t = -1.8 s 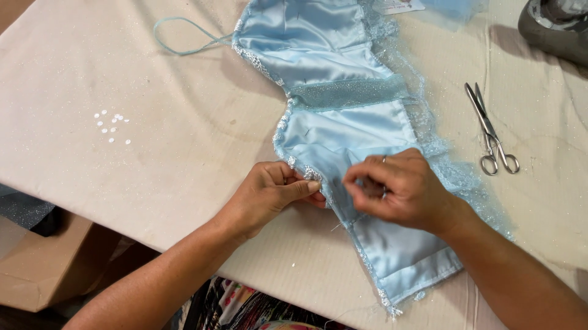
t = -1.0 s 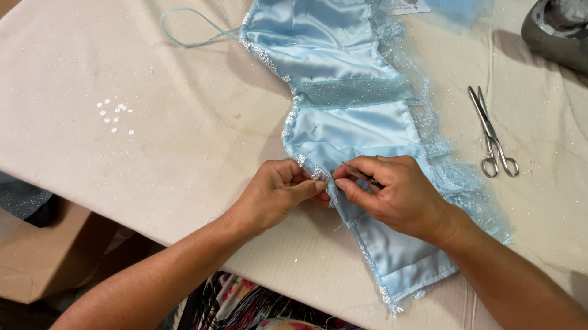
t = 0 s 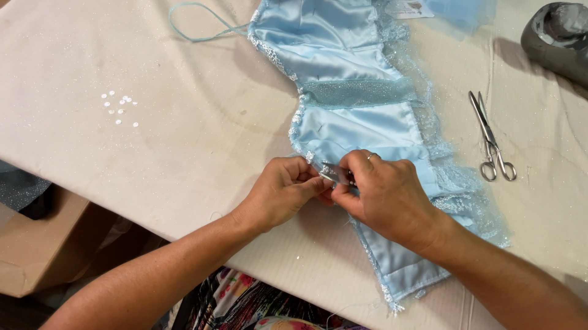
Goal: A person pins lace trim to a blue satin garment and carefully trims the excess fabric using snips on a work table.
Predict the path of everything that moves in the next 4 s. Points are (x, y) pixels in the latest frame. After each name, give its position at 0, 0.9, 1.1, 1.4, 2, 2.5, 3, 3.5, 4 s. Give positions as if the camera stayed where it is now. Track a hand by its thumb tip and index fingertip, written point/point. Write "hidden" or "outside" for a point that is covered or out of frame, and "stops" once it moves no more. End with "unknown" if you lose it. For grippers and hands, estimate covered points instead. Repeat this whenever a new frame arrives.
light blue satin corset with lace trim: (366, 130) (366, 127) (367, 128) (367, 128) (365, 125) (365, 121) (365, 122) (390, 134) (403, 144)
black-handled thread snips: (344, 176) (395, 219) (382, 252) (422, 167) (406, 154) (479, 157) (403, 209) (427, 209) (371, 218)
left hand: (332, 182)/(330, 183) (329, 177)/(330, 185) (326, 178)/(330, 179) (320, 174)/(327, 175) (270, 139)/(273, 150) (279, 138)/(285, 145) (284, 144)/(289, 143) (321, 159)/(323, 144) (325, 170)/(326, 155)
right hand: (342, 178)/(349, 173) (361, 231)/(377, 236) (351, 267)/(350, 257) (409, 161)/(390, 188) (399, 139)/(388, 170) (472, 136)/(458, 170) (405, 217)/(388, 200) (430, 216)/(427, 218) (353, 223)/(344, 181)

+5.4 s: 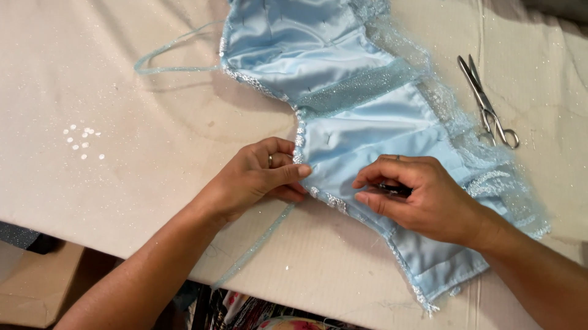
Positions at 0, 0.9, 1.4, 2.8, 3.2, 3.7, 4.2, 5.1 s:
black-handled thread snips: (393, 190) (346, 226) (346, 240) (365, 190) (354, 203) (352, 209) (337, 201) (368, 220)
left hand: (309, 169)/(303, 152) (307, 185)/(304, 157) (305, 183)/(300, 152) (304, 183)/(305, 203) (302, 182)/(311, 199) (309, 187)/(308, 205) (308, 193)/(307, 206) (310, 198)/(296, 200)
right hand: (360, 201)/(354, 187) (341, 230)/(321, 195) (340, 233)/(326, 205) (372, 195)/(358, 213) (362, 208)/(364, 234) (356, 209)/(362, 239) (341, 201)/(354, 233) (343, 198)/(343, 231)

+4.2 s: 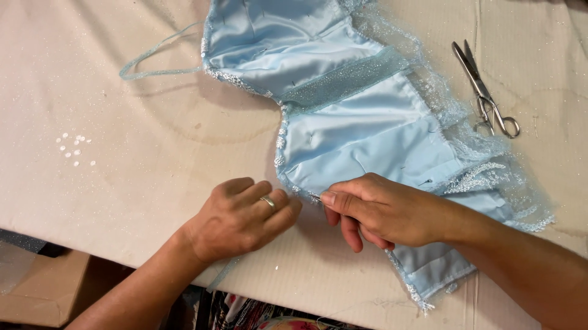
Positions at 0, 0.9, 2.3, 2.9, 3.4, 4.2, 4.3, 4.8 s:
black-handled thread snips: (321, 198) (355, 216) (352, 207) (353, 208) (353, 208) (333, 213) stops
left hand: (289, 191)/(290, 204) (297, 195)/(285, 198) (295, 193)/(294, 193) (289, 194)/(296, 192) (290, 195)/(296, 194) stops
right hand: (325, 198)/(339, 230) (328, 194)/(330, 228) (324, 188)/(328, 221) (325, 190)/(328, 219) (325, 190)/(328, 220) (312, 195)/(312, 225) stops

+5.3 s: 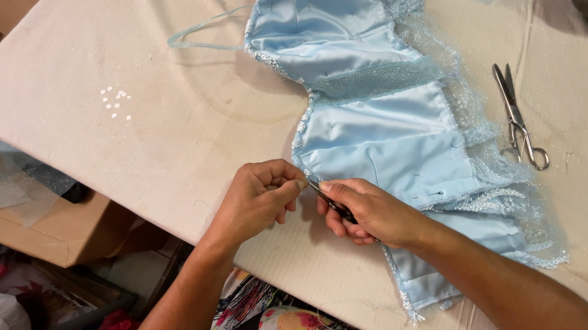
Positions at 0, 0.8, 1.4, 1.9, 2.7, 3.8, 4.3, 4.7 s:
left hand: (296, 186)/(305, 185) (296, 186)/(305, 186) (296, 187)/(305, 186) (295, 186)/(304, 187) (105, 117)/(113, 116) (123, 110)/(118, 113) (288, 175)/(290, 159) (293, 169)/(294, 163)
right hand: (322, 183)/(319, 215) (321, 185)/(319, 214) (320, 188)/(319, 214) (321, 187)/(320, 213) (326, 177)/(325, 208) stops

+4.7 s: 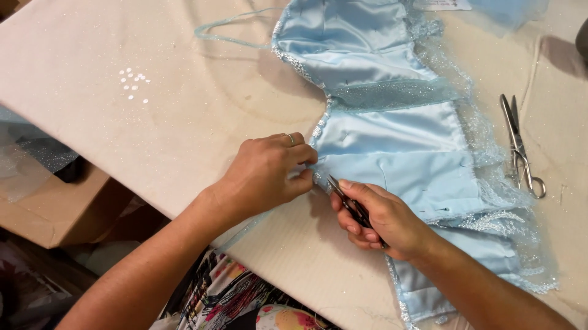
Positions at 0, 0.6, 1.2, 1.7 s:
light blue satin corset with lace trim: (397, 138) (393, 138) (386, 133) (386, 127)
black-handled thread snips: (355, 209) (359, 207) (346, 176) (331, 181)
left hand: (308, 170)/(309, 164) (300, 168)/(299, 172) (297, 160)/(289, 172) (291, 155)/(281, 175)
right hand: (342, 181)/(334, 208) (348, 181)/(339, 208) (326, 155)/(333, 185) (318, 167)/(327, 197)

